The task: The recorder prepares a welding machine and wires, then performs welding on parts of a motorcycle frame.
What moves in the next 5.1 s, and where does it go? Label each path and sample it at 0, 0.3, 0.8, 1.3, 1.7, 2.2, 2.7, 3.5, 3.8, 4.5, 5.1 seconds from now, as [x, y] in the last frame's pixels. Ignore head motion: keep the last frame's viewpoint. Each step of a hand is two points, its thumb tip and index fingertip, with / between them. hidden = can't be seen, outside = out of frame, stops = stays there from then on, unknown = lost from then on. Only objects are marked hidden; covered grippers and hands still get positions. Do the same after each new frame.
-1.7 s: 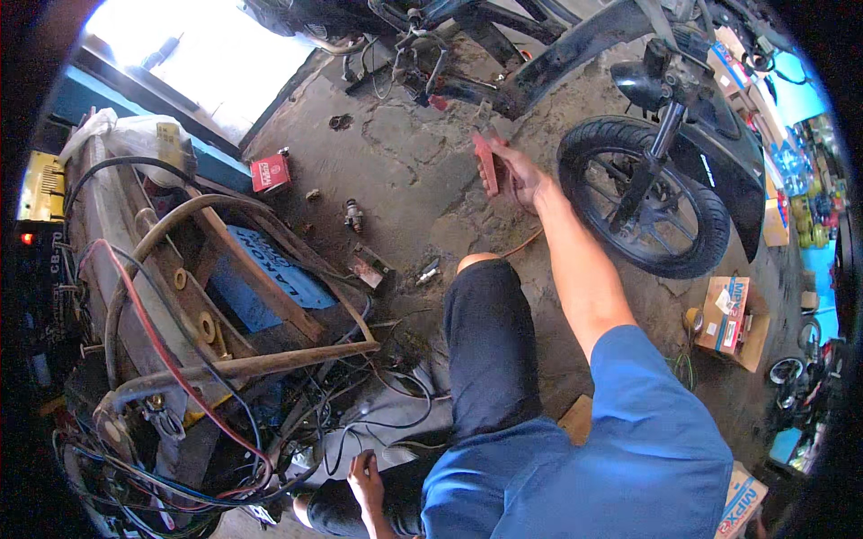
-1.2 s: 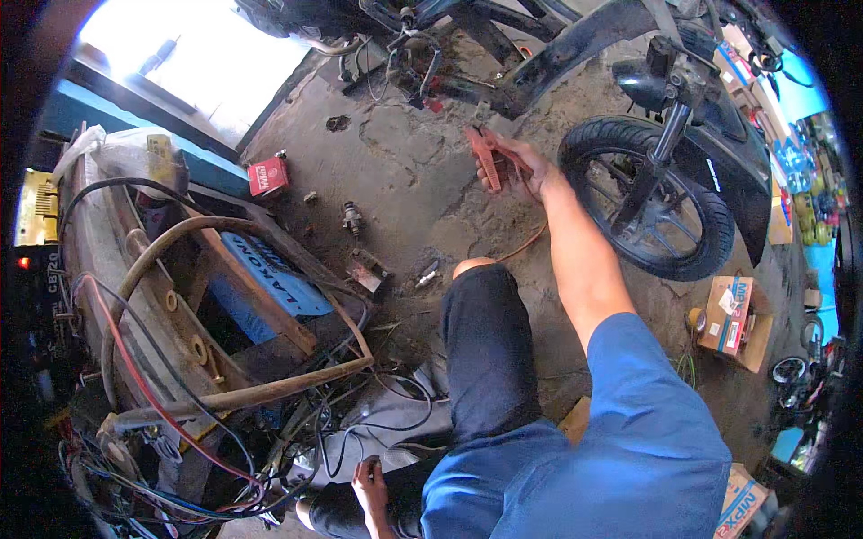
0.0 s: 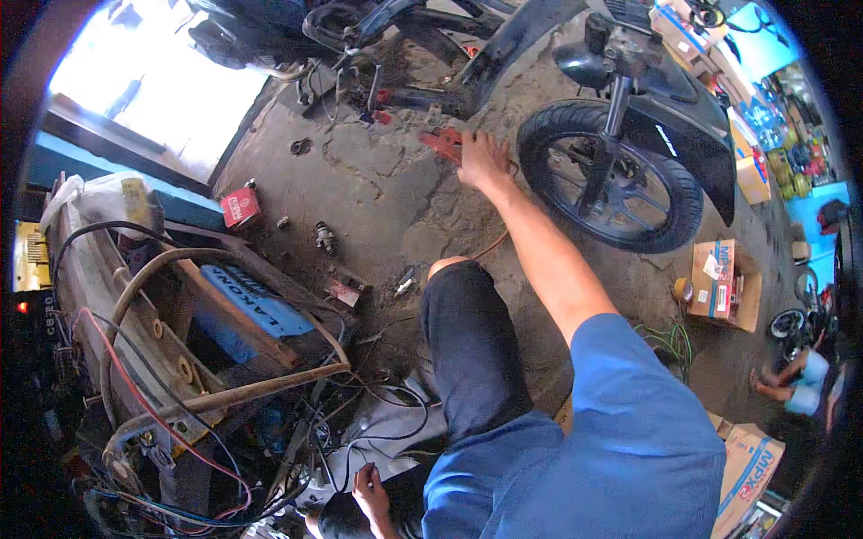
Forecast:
black electrode holder with red tip: hidden hidden hidden hidden hidden hidden [381, 425] [421, 389] [467, 285] [469, 242] [464, 243]
left hand: [375, 472]/[373, 467] [376, 473]/[373, 470] [380, 474]/[375, 468] [371, 473]/[368, 469] [368, 460]/[364, 454] [316, 425]/[309, 424] [301, 403]/[301, 402] [327, 425]/[318, 414] [256, 368]/[246, 363] [279, 366]/[250, 356] [250, 350]/[240, 336]
right hand: [465, 168]/[470, 136] [465, 171]/[470, 136] [460, 175]/[472, 139] [453, 174]/[481, 138] [439, 202]/[455, 169] [419, 453]/[412, 438] [387, 440]/[380, 424] [421, 407]/[416, 397] [470, 276]/[455, 284] [468, 235]/[454, 234] [464, 235]/[447, 236]

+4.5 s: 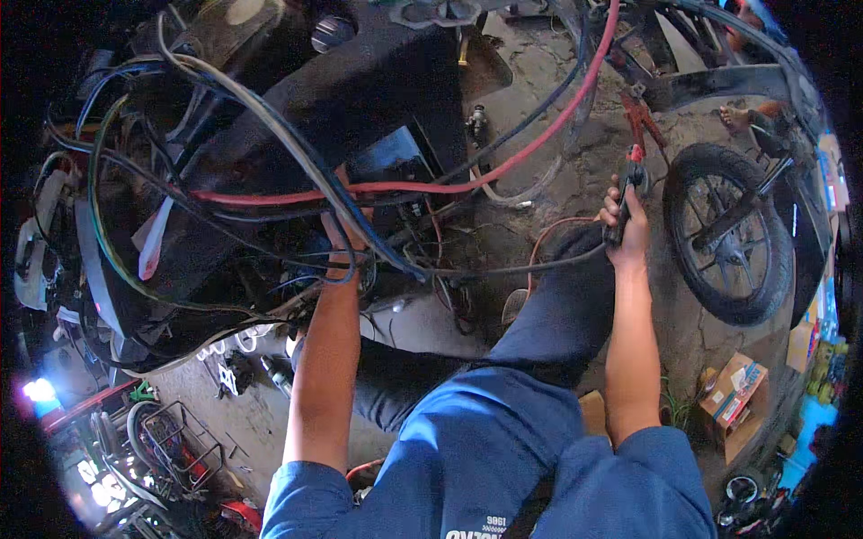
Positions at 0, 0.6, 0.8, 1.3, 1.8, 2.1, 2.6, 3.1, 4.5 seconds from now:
black electrode holder with red tip: [628, 193] [624, 190] [627, 189] [664, 167] [671, 127] [657, 107] [651, 105] [648, 108] [658, 92]
left hand: [371, 196]/[347, 171] [364, 158]/[363, 139] [370, 187]/[366, 158] [356, 190]/[351, 175] [351, 196]/[348, 181] [350, 198]/[347, 184] [350, 198]/[347, 187] [353, 190]/[352, 177] [351, 206]/[343, 197]
right hand: [633, 186]/[618, 180] [631, 183]/[613, 177] [632, 185]/[616, 182] [663, 167]/[652, 165] [661, 131]/[663, 142] [652, 118]/[663, 124] [647, 116]/[662, 121] [645, 121]/[658, 127] [656, 100]/[665, 109]

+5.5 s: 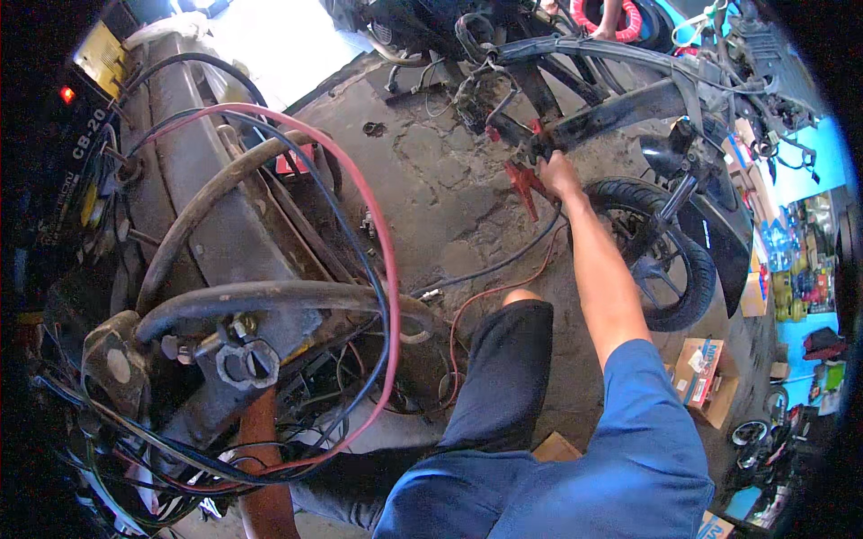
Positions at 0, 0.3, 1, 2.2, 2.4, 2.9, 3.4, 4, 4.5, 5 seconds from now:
black electrode holder with red tip: [543, 144] [545, 141] [555, 167] [592, 227] [593, 243] hidden hidden hidden hidden hidden
black power plug with cord: hidden hidden hidden hidden hidden [305, 423] [305, 423] [299, 423] [293, 448] [309, 470]
left hand: [272, 345]/[264, 333] [272, 348]/[264, 334] [278, 321]/[275, 288] [366, 413]/[361, 406] [335, 406]/[317, 402] [343, 411]/[336, 410] [345, 421]/[336, 413] [324, 429]/[301, 415] [313, 455]/[303, 452] [331, 482]/[323, 473]
right hand: [540, 157]/[553, 159] [540, 157]/[553, 159] [546, 173]/[552, 189] [582, 214]/[576, 223] [585, 227]/[577, 234] [496, 292]/[505, 289] [482, 305]/[490, 303] [450, 352]/[449, 341] [299, 339]/[304, 323] [302, 434]/[305, 432]

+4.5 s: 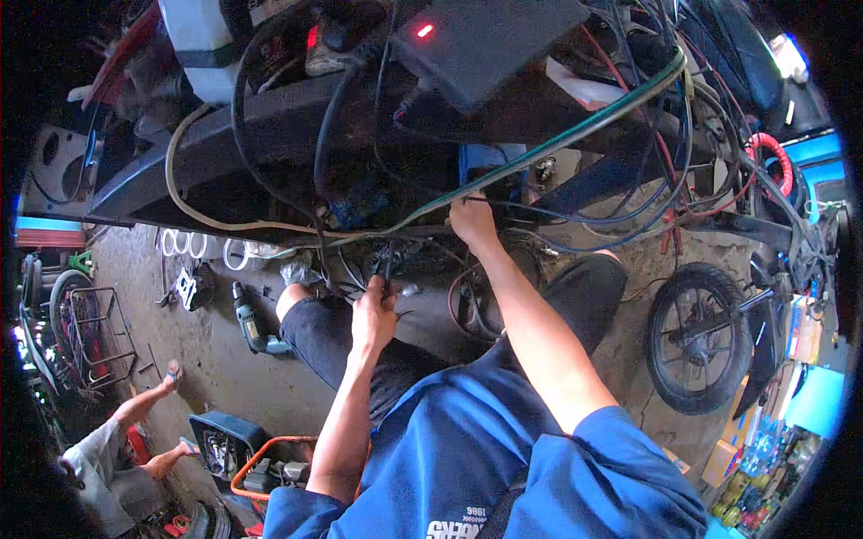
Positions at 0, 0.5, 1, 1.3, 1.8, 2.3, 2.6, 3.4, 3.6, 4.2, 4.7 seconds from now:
black power plug with cord: [383, 276] [376, 308] [406, 308] [437, 327] [417, 301] [457, 292] [648, 263] hidden hidden hidden [739, 32]
left hand: [391, 297]/[384, 288] [381, 334]/[384, 320] [389, 260]/[405, 266] [406, 276]/[417, 284] [419, 349]/[420, 339] [335, 365]/[350, 302] unknown
right hand: [456, 198]/[464, 191] [416, 266]/[411, 269] [427, 336]/[428, 328] [448, 341]/[452, 331] [407, 317]/[398, 329] [462, 339]/[483, 306] [620, 342]/[683, 240] unknown

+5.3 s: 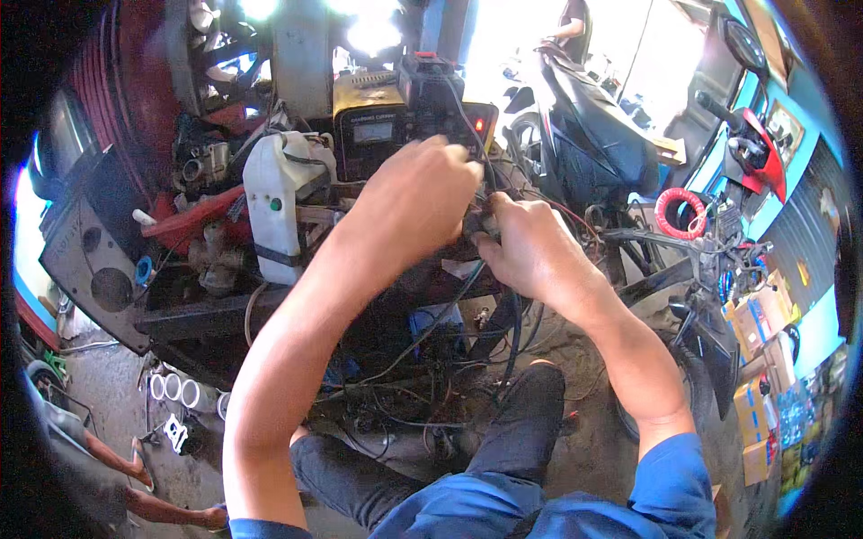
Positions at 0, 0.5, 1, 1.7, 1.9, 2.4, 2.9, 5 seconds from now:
black electrode holder with red tip: [569, 417] [569, 417] [569, 417] hidden hidden hidden hidden [618, 342]
black power plug with cord: [485, 220] [476, 222] [469, 230] [472, 228] [463, 225] [439, 236] [438, 233] hidden
black charger box with indicator light: hidden hidden [331, 241] [263, 289] [264, 288] [263, 288] [258, 287] hidden
left hand: [455, 209]/[455, 190] [445, 222]/[406, 186] [350, 231]/[316, 190] [276, 295]/[253, 254] [273, 299]/[254, 260] [275, 299]/[252, 261] [262, 297]/[243, 255] [309, 427]/[307, 418]
right hand: [486, 234]/[504, 221] [482, 236]/[500, 217] [471, 221]/[498, 228] [463, 230]/[501, 233] [447, 231]/[484, 233] [428, 232]/[466, 231] [423, 241]/[454, 238] [608, 346]/[620, 351]

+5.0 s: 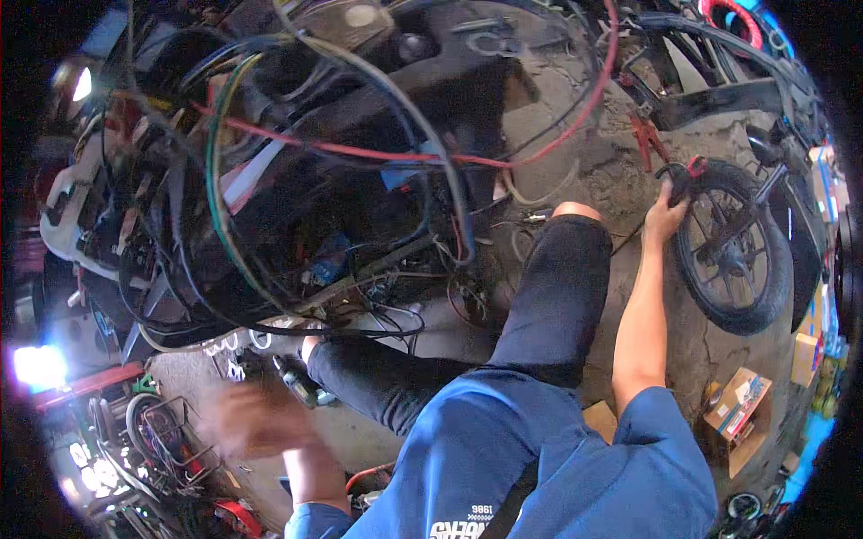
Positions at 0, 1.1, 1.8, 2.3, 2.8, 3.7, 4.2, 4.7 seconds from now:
black electrode holder with red tip: [681, 182] [675, 139] [666, 120] [665, 112] [672, 102] [636, 148] [634, 167] [669, 149]
left hand: [253, 400]/[244, 396] [395, 190]/[391, 173] [395, 194]/[388, 197] [386, 219]/[379, 215] [387, 226]/[380, 218] [426, 323]/[430, 297] [306, 343]/[300, 340] [329, 336]/[314, 332]
right hand: [667, 179]/[684, 186] [668, 145]/[672, 151] [657, 128]/[665, 140] [657, 116]/[667, 130] [665, 109]/[674, 125] [631, 128]/[646, 130] [629, 143]/[635, 143] [642, 163]/[655, 145]

